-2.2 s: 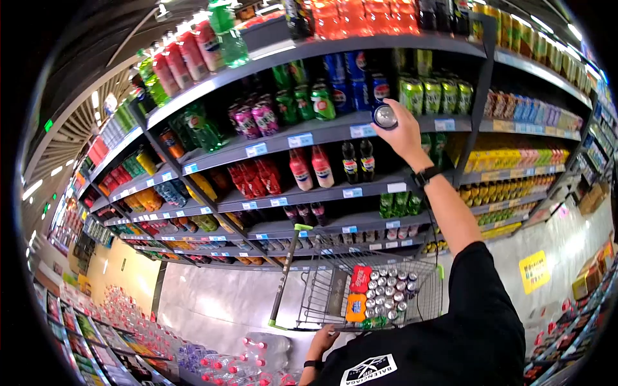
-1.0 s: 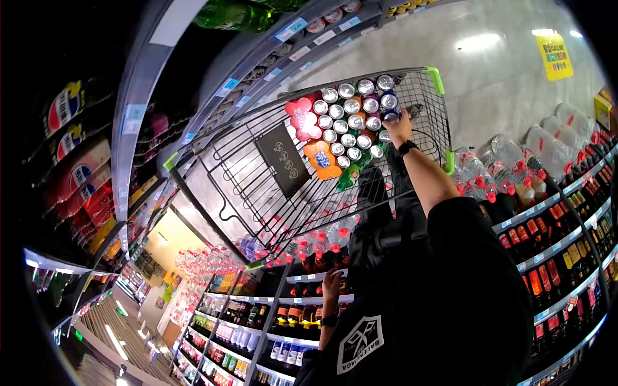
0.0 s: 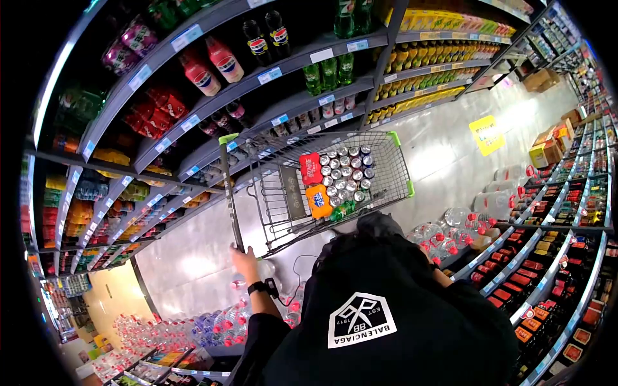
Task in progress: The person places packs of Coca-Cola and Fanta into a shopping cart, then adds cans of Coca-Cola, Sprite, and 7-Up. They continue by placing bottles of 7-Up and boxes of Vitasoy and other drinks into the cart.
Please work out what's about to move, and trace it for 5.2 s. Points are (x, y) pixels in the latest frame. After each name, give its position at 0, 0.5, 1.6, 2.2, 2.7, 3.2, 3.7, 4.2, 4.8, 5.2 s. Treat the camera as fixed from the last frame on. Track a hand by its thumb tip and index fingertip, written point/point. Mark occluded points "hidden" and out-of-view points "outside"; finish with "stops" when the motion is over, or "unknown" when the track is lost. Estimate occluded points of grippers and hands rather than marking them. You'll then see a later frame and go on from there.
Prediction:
wire shopping cart: (314, 188) (317, 181) (337, 154) stops
green Mirinda can: outside outside outside outside (398, 61) (397, 133) (380, 146) stops
green Mirinda can: outside outside outside outside (340, 45) (404, 187) (440, 196) (420, 175) (391, 150) (385, 158)
left hand: (248, 245)/(235, 242) (256, 245)/(249, 247) (309, 102)/(289, 89) outside (358, 34)/(325, 26) (414, 181)/(388, 181) (447, 189)/(431, 199) (433, 176)/(406, 176) (422, 201)/(413, 205) (427, 205)/(419, 209)
right hand: (405, 245)/(406, 243) (413, 226)/(413, 224) (413, 48)/(412, 42) outside (396, 64)/(401, 45) (392, 131)/(396, 121) (378, 148)/(380, 141) (422, 173)/(410, 174) (385, 149)/(387, 141) (387, 160)/(387, 150)

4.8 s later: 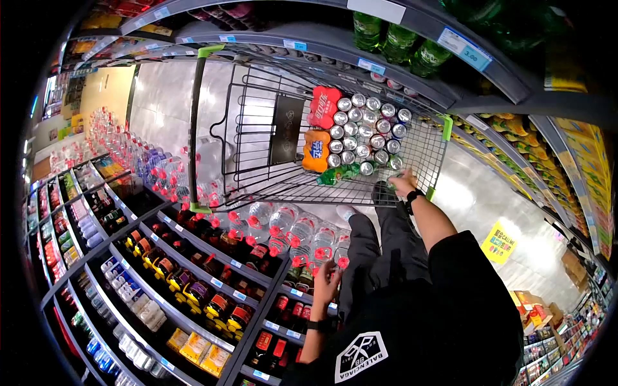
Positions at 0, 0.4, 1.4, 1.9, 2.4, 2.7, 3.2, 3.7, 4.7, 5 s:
green Mirinda can: (394, 180) (389, 173) hidden hidden hidden hidden (381, 175) stops
green Mirinda can: hidden hidden hidden hidden hidden (519, 195) (420, 144) (420, 122) stops
green Mirinda can: hidden hidden hidden hidden hidden (335, 233) (366, 273) (382, 267) (412, 142) (414, 137)
left hand: (341, 269)/(334, 260) (345, 273)/(338, 265) (457, 244)/(487, 202) unknown

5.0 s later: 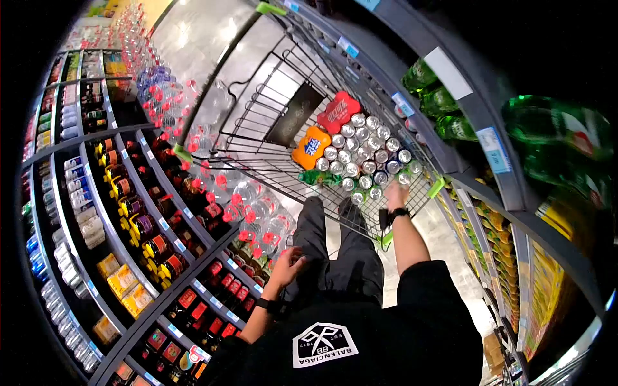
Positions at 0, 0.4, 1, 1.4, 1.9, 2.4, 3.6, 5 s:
brown Vitasoy carton: hidden hidden hidden hidden hidden hidden (303, 272) (386, 203)
left hand: (304, 256)/(300, 246) (298, 238)/(298, 221) (293, 246)/(300, 228) (388, 347)/(415, 338) unknown
right hand: (392, 180)/(395, 177) (374, 258)/(378, 252) (354, 309)/(356, 305) (465, 328)/(474, 324) unknown

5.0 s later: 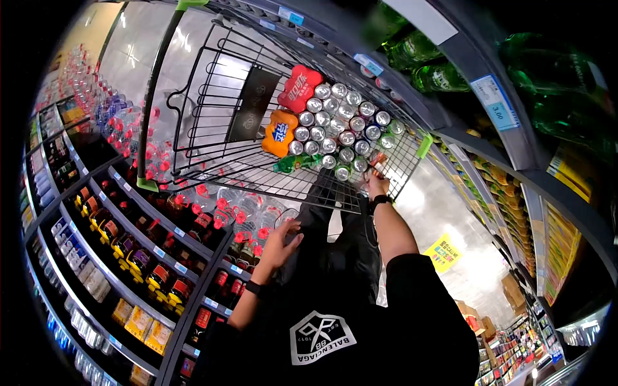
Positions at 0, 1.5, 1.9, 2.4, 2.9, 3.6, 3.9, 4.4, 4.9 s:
brown Vitasoy carton: hidden hidden hidden hidden (349, 227) (361, 184) (362, 183) (363, 182) (360, 192)
blue Vitasoy carton: hidden hidden hidden (564, 363) (451, 276) (432, 290) (423, 293) stops
left hand: (302, 234)/(299, 222) (529, 371)/(547, 369) unknown
right hand: (368, 170)/(372, 173) (525, 338)/(538, 338) unknown

